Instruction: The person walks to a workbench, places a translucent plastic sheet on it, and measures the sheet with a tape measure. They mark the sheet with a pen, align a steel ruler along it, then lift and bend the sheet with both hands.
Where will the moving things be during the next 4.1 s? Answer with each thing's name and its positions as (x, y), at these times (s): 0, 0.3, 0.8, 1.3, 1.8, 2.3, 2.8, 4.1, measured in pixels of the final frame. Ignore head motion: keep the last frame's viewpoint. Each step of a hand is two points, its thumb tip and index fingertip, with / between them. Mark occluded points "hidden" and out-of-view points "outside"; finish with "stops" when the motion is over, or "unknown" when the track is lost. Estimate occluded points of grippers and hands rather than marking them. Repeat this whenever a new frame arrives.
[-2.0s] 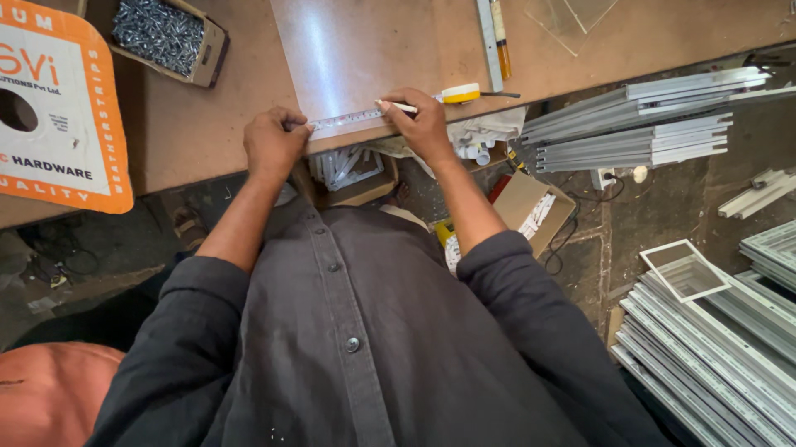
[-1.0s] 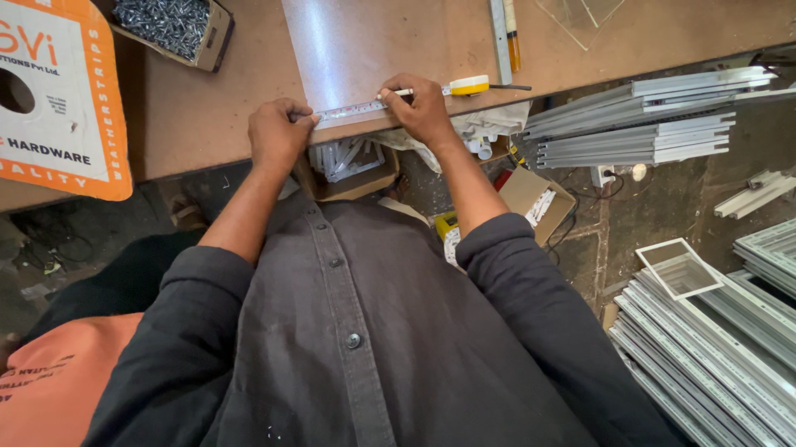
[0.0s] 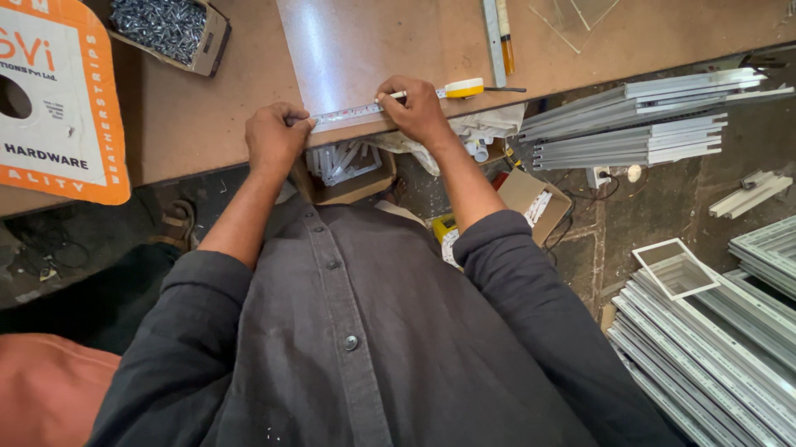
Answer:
yellow and white tape measure: (464, 88) (464, 88) (465, 88) (459, 88) (457, 87) (379, 103) (326, 103) (209, 94)
white pen: (392, 96) (391, 94) (392, 95) (479, 66) (481, 64) (408, 75) (397, 92) (542, 27)
steel ruler: (493, 35) (493, 35) (493, 35) (493, 35) (493, 35) (493, 35) (493, 35) outside
left hand: (311, 121)/(302, 116) (312, 121)/(304, 116) (315, 121)/(306, 115) (313, 116)/(309, 111) (315, 113)/(311, 111) (351, 96)/(348, 83) (337, 97)/(314, 73) (224, 120)/(195, 98)
right hand: (377, 91)/(377, 91) (377, 90)/(378, 90) (376, 87)/(377, 89) (447, 91)/(465, 59) (447, 92)/(464, 67) (368, 120)/(386, 85) (363, 125)/(378, 80) (488, 56)/(509, 33)

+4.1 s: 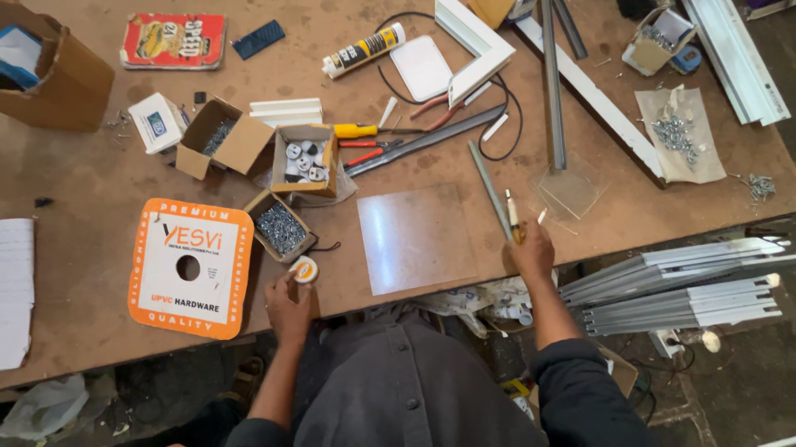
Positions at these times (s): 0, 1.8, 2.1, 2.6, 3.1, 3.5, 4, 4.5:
white pen: (541, 219) (473, 212) stops
steel ruler: (490, 190) (491, 189) (478, 220) (397, 229) (401, 231) (401, 231) (405, 235) (404, 237)
amber-handled cutter: (512, 215) (512, 215) (512, 215) (512, 215) (521, 206) (518, 206) (517, 210) (500, 302)
left hand: (310, 287)/(293, 273) (204, 311)/(175, 305) (378, 307)/(375, 287) (402, 260)/(394, 230) (407, 264)/(397, 228) (400, 269)/(399, 231) (409, 276)/(400, 227) (404, 275)/(398, 221)
right hand: (508, 238)/(522, 222) (497, 224)/(516, 211) (488, 251)/(481, 250) (404, 282)/(414, 267) (528, 228)/(537, 214) (531, 229)/(532, 215) (525, 225)/(524, 200) (487, 318)/(498, 303)

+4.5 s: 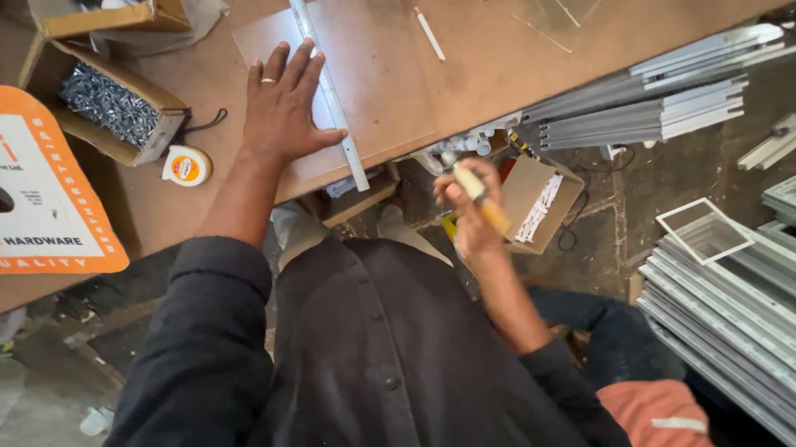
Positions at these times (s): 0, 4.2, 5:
steel ruler: (328, 89) (344, 117) (333, 93)
amber-handled cutter: (476, 191) (386, 205) (475, 236)
right hand: (452, 189)/(464, 166) (360, 186)/(378, 170) (443, 198)/(444, 187)

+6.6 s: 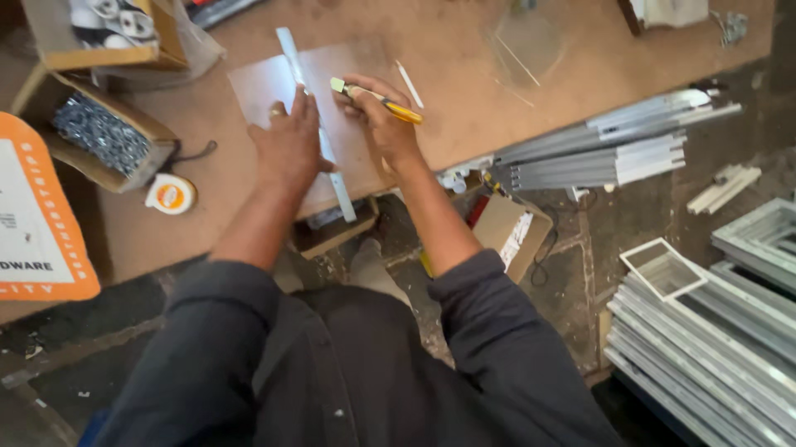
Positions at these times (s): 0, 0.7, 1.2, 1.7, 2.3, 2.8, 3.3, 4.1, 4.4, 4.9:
steel ruler: (316, 124) (316, 124) (316, 124) (316, 124) (316, 124) (316, 124) (316, 124) (291, 116) (237, 121) (231, 125)
amber-handled cutter: (377, 101) (333, 57) (333, 71) (333, 84) (354, 143) (367, 191) (384, 207) (448, 130) (441, 110) (438, 104)
left hand: (329, 175)/(308, 94) (334, 176)/(313, 98) (334, 179)/(312, 97) (335, 179)/(312, 99) (332, 171)/(311, 105) (335, 169)/(312, 110) (336, 166)/(311, 108) (303, 147)/(271, 122) (252, 156)/(215, 134) (311, 212)/(295, 166)
right hand: (352, 85)/(338, 73) (301, 44)/(292, 33) unknown

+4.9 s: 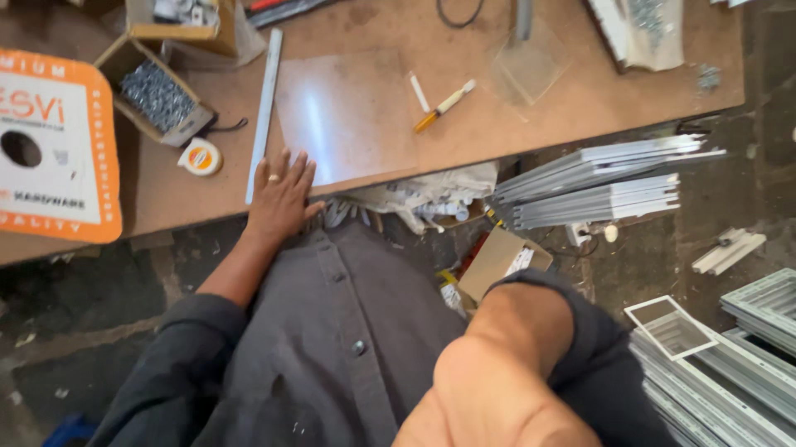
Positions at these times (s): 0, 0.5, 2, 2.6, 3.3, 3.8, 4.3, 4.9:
translucent plastic sheet: (346, 118) (346, 118) (354, 156) (351, 169) (343, 166) (337, 161) (331, 173) (325, 181)
steel ruler: (264, 115) (264, 115) (247, 126) (245, 121) (245, 145) stops
amber-handled cutter: (445, 106) (445, 106) (445, 106) (445, 106) (445, 106) (435, 141) (395, 248) (390, 219)
left hand: (321, 205)/(312, 160) (311, 207)/(306, 162) (234, 198)/(220, 184) (235, 203)/(222, 198) (326, 238)/(324, 226) (324, 226)/(327, 225) (314, 233)/(320, 231) (311, 251)/(316, 243)
right hand: outside (340, 406)/(344, 385) (357, 221)/(359, 205) (396, 205)/(392, 198) (434, 117)/(454, 127) (430, 136)/(436, 126) (381, 255)/(384, 239) (380, 224)/(379, 214)

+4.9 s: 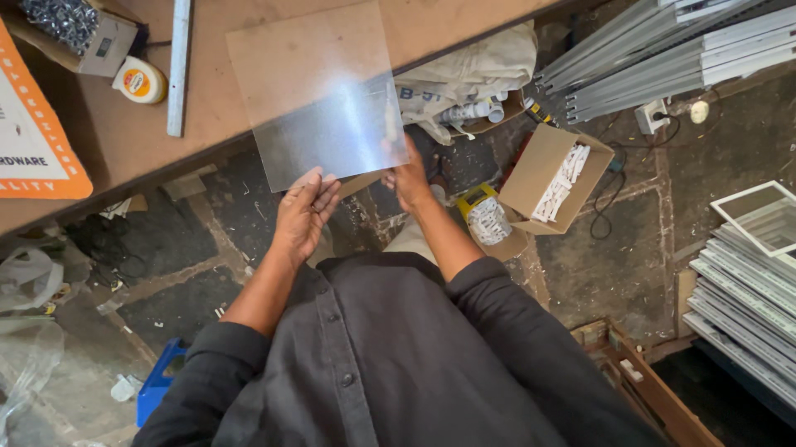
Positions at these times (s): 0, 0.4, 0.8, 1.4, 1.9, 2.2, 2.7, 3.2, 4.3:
translucent plastic sheet: (317, 97) (318, 101) (319, 100) (321, 101) (323, 101) (324, 100) (327, 101) stops
amber-handled cutter: (391, 130) (396, 132) (391, 131) (385, 133) (374, 133) (359, 135) (342, 138) (324, 143) (301, 154)
left hand: (313, 180)/(320, 171) (317, 183)/(326, 174) (318, 183)/(326, 174) (317, 182)/(326, 175) (321, 182)/(329, 176) (322, 181)/(331, 176) stops
right hand: (381, 138)/(381, 127) (386, 153)/(384, 141) (385, 157)/(382, 137) (380, 161)/(375, 140) (368, 161)/(366, 151) (356, 162)/(356, 164) (339, 166)/(333, 168) (333, 175)/(323, 177) (320, 174)/(305, 177)

